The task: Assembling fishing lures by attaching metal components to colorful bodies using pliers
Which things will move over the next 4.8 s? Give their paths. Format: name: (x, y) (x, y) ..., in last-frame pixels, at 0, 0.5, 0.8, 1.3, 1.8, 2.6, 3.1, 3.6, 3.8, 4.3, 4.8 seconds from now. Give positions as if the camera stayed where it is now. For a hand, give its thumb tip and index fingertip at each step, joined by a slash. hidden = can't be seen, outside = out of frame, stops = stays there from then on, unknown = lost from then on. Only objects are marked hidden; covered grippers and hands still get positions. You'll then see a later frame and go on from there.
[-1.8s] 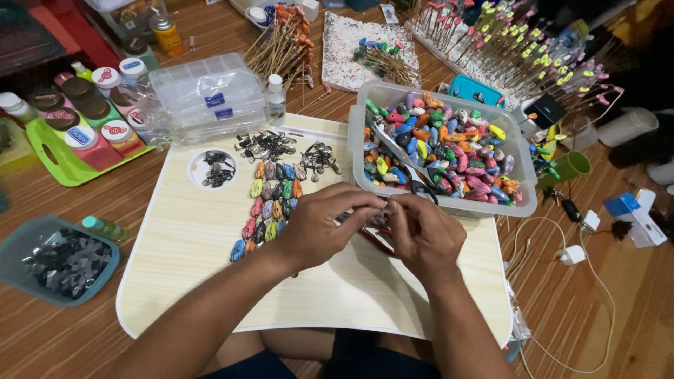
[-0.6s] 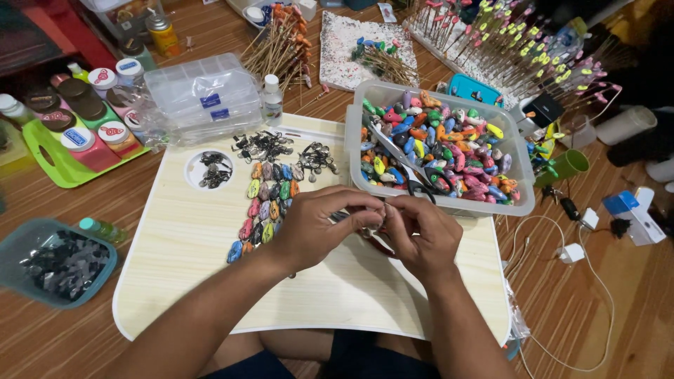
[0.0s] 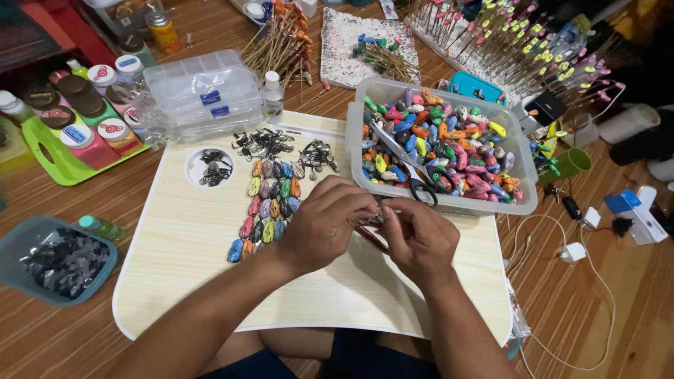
small gray-brown fishing lure: (376, 218) (377, 217) (375, 214) (376, 202) (330, 155) (362, 211) (364, 214) (371, 210) stops
left hand: (371, 205)/(380, 205) (372, 209)/(384, 210) (366, 202)/(373, 204) (368, 208)/(361, 197) (323, 153)/(304, 153) (366, 202)/(358, 183) (361, 209)/(366, 202) (366, 205)/(373, 199) (367, 212)/(379, 196) (368, 217)/(378, 199) (359, 208)/(370, 188)
right hand: (387, 206)/(383, 201) (386, 206)/(383, 203) (391, 206)/(388, 201) (399, 200)/(395, 196) (345, 226)/(339, 221) (374, 215)/(374, 211) (374, 222)/(375, 211) (377, 218)/(382, 205) (386, 217)/(391, 202) (386, 219)/(392, 203) (377, 226)/(393, 211)

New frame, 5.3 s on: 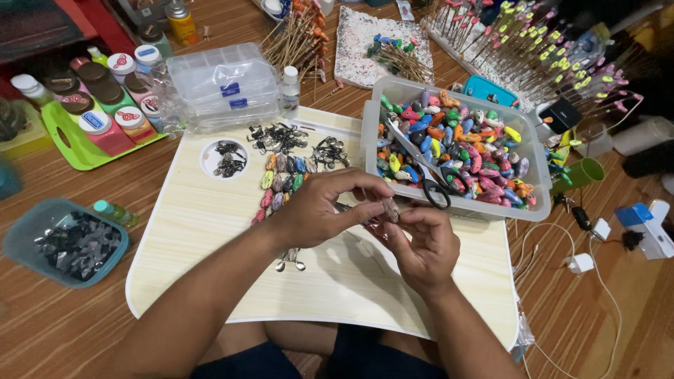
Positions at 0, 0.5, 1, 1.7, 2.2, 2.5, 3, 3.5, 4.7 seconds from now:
small gray-brown fishing lure: (391, 210) (351, 170) (356, 166) (348, 158) (328, 132) (329, 133) (365, 176) (373, 183) (370, 193)
red-handled long-nose pliers: (377, 230) (377, 230) (372, 224) (375, 218) (365, 204) (379, 205) (444, 205) (460, 201) (419, 221)
left hand: (380, 212)/(390, 193) (345, 176)/(361, 162) (351, 178)/(362, 156) (350, 173)/(357, 152) (327, 143)/(335, 120) (331, 144)/(337, 125) (363, 189)/(372, 170) (369, 197)/(382, 175) (365, 204)/(383, 185)
right hand: (392, 228)/(409, 217) (392, 240)/(391, 225) (395, 239)/(404, 232) (385, 222)/(392, 224) (365, 215)/(377, 214) (379, 212)/(385, 220) (427, 216)/(429, 210) (432, 206)/(428, 202) (413, 228)/(404, 222)

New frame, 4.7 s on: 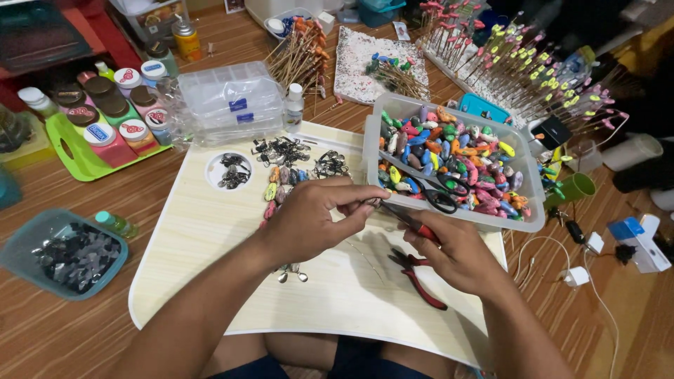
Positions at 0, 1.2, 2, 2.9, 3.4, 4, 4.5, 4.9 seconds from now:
small gray-brown fishing lure: (372, 202) (377, 218) (372, 191) (384, 216) (388, 220) stops
red-handled long-nose pliers: (420, 227) (422, 241) (376, 226) (386, 229) (386, 229) hidden hidden hidden
left hand: (367, 213)/(384, 195) (373, 227)/(397, 205) (363, 200)/(368, 186) (380, 219)/(387, 207) (382, 226)/(390, 210) (384, 231)/(396, 214) (386, 226)/(400, 212) (387, 219)/(401, 200)
right hand: (413, 237)/(404, 231) (413, 254)/(429, 269) (373, 237)/(376, 215) (398, 226)/(397, 209) (394, 231)/(398, 215) (397, 238)/(403, 223) (396, 238)/(405, 222) (393, 241)/(408, 230)

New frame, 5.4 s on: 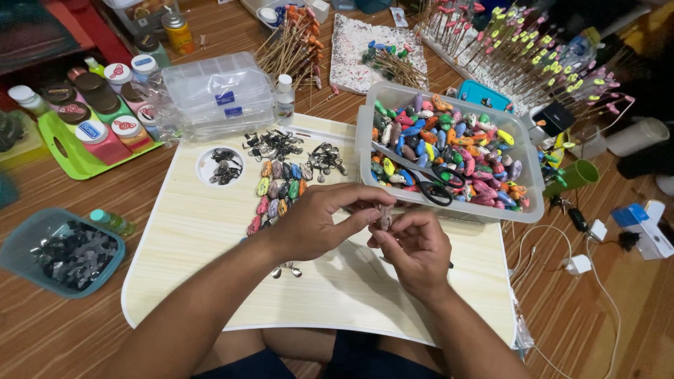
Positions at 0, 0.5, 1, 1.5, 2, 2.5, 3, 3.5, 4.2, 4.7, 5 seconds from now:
small gray-brown fishing lure: (384, 217) (363, 194) (365, 202) (360, 198) (365, 206) (363, 208) (363, 208) (360, 201) (352, 195) (354, 202) (356, 200)
red-handled long-nose pliers: hidden (378, 223) (378, 220) (426, 223) (427, 222) (423, 223) (424, 220) (420, 204) (413, 200) (413, 212) (414, 211)
left hand: (372, 213)/(389, 200) (368, 217)/(370, 177) (367, 218)/(378, 188) (362, 216)/(373, 185) (367, 222)/(378, 198) (363, 221)/(372, 200) (365, 218)/(372, 202) (363, 210)/(366, 196) (357, 205)/(362, 186) (359, 212)/(364, 193) (360, 214)/(365, 193)
right hand: (380, 236)/(397, 229) (382, 236)/(386, 215) (381, 237)/(391, 218) (429, 246)/(426, 243) (431, 233)/(426, 216) (429, 236)/(428, 216) (430, 229)/(435, 220) (429, 193)/(437, 191) (423, 197)/(426, 189) (420, 217)/(420, 206) (420, 216)/(420, 203)

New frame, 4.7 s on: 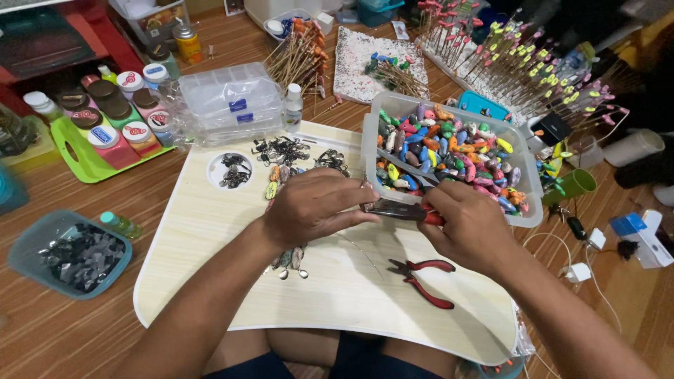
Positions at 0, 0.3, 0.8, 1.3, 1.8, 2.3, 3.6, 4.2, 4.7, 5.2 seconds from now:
small gray-brown fishing lure: (368, 204) (369, 203) (380, 192) (395, 218) (396, 222) (395, 223) (396, 223) (376, 201) (378, 204) (380, 210)
red-handled long-nose pliers: (423, 215) (424, 214) (430, 229) (442, 246) (443, 247) (441, 252) (441, 247) (412, 230) (412, 234) (414, 236)
left hand: (372, 214)/(378, 195) (373, 216)/(378, 196) (370, 194)/(387, 181) (388, 224)/(396, 205) (390, 222)/(397, 211) (386, 219)/(396, 203) (385, 220)/(392, 209) (378, 216)/(384, 197) (377, 217)/(387, 199) (379, 219)/(392, 203)
right hand: (429, 221)/(428, 210) (429, 219)/(429, 207) (399, 225)/(400, 212) (395, 230)/(405, 213) (396, 232)/(406, 218) (396, 239)/(411, 228) (394, 233)/(407, 221) (398, 237)/(392, 240) stops

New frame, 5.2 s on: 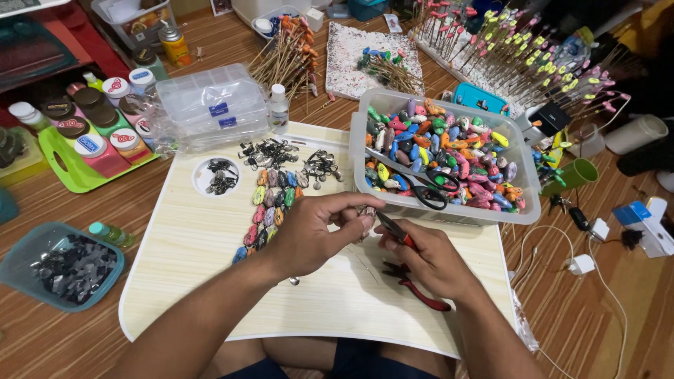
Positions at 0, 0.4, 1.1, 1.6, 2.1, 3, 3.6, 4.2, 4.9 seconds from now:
small gray-brown fishing lure: (366, 213) (376, 221) (371, 219) (373, 225) (372, 230) (340, 201) (359, 197) (372, 210) (377, 217)
red-handled long-nose pliers: (404, 238) (399, 240) (412, 243) (421, 245) (421, 251) (398, 229) (377, 230) (370, 230) (370, 230)
left hand: (365, 222)/(378, 205) (373, 230)/(387, 210) (371, 228)/(388, 208) (367, 234)/(391, 216) (367, 243)/(389, 225) (331, 198)/(352, 187) (346, 196)/(358, 191) (359, 201)/(371, 201) (369, 224)/(376, 211)
right hand: (391, 243)/(382, 243) (383, 247)/(379, 248) (395, 249)/(395, 254) (405, 251)/(406, 253) (402, 257)/(412, 265) (399, 242)/(387, 227) (375, 240)/(375, 217) (385, 220)/(381, 202) (391, 224)/(390, 209)

